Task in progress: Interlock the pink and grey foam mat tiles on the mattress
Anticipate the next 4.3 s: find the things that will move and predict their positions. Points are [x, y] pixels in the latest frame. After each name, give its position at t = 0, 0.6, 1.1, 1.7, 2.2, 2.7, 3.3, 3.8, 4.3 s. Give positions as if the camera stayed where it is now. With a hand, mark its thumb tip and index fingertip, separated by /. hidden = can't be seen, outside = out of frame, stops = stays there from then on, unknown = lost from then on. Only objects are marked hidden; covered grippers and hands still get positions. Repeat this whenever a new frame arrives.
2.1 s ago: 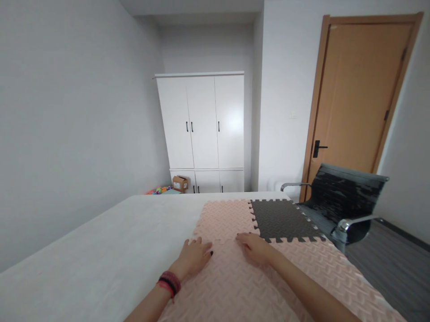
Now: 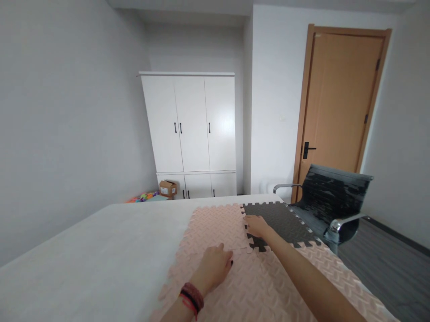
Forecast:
left hand: [231, 260]/[229, 261] [226, 255]/[232, 253] [225, 254]/[231, 252] [224, 256]/[231, 251] [209, 244]/[215, 235] [200, 230]/[198, 223] [191, 227]/[187, 223] [198, 222]/[194, 223] [195, 223]/[195, 221]
right hand: [244, 229]/[244, 224] [242, 219]/[242, 216] [240, 214]/[242, 212] [235, 208]/[238, 205] [261, 204]/[260, 200] [307, 225]/[303, 222] [306, 225]/[302, 222] [299, 220]/[299, 221] [297, 217]/[294, 220]

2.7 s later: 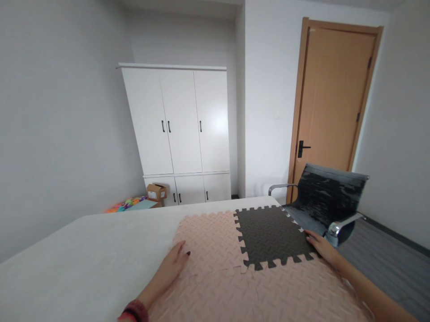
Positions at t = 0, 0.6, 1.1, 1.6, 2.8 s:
left hand: [185, 251]/[184, 241] [174, 248]/[171, 241] [184, 240]/[179, 240] [180, 241]/[180, 238] [183, 264]/[179, 250]
right hand: [309, 238]/[304, 233] [307, 236]/[302, 232] [299, 230]/[299, 231] [297, 228]/[293, 230] [231, 225]/[233, 220]

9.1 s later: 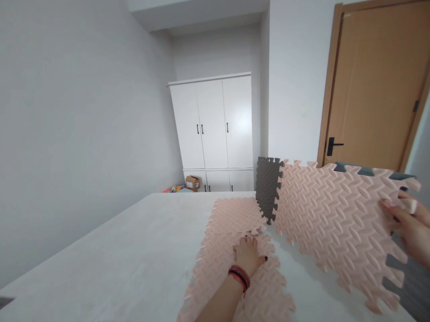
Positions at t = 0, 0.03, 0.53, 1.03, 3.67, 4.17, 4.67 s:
grey foam mat tile: [268, 187] [268, 187] [274, 185] [285, 171] [308, 221] [281, 218] [351, 210]
pink foam mat tile: [331, 220] [331, 220] [338, 212] [380, 197] hidden [377, 311] [381, 319]
pink foam mat tile: [236, 215] [236, 215] [236, 215] [239, 207] [245, 222] stops
left hand: [266, 259]/[256, 241] [266, 259]/[256, 241] [266, 258]/[257, 239] [265, 258]/[258, 239] [281, 250]/[290, 252] [253, 247]/[257, 244] [276, 261]/[283, 251]

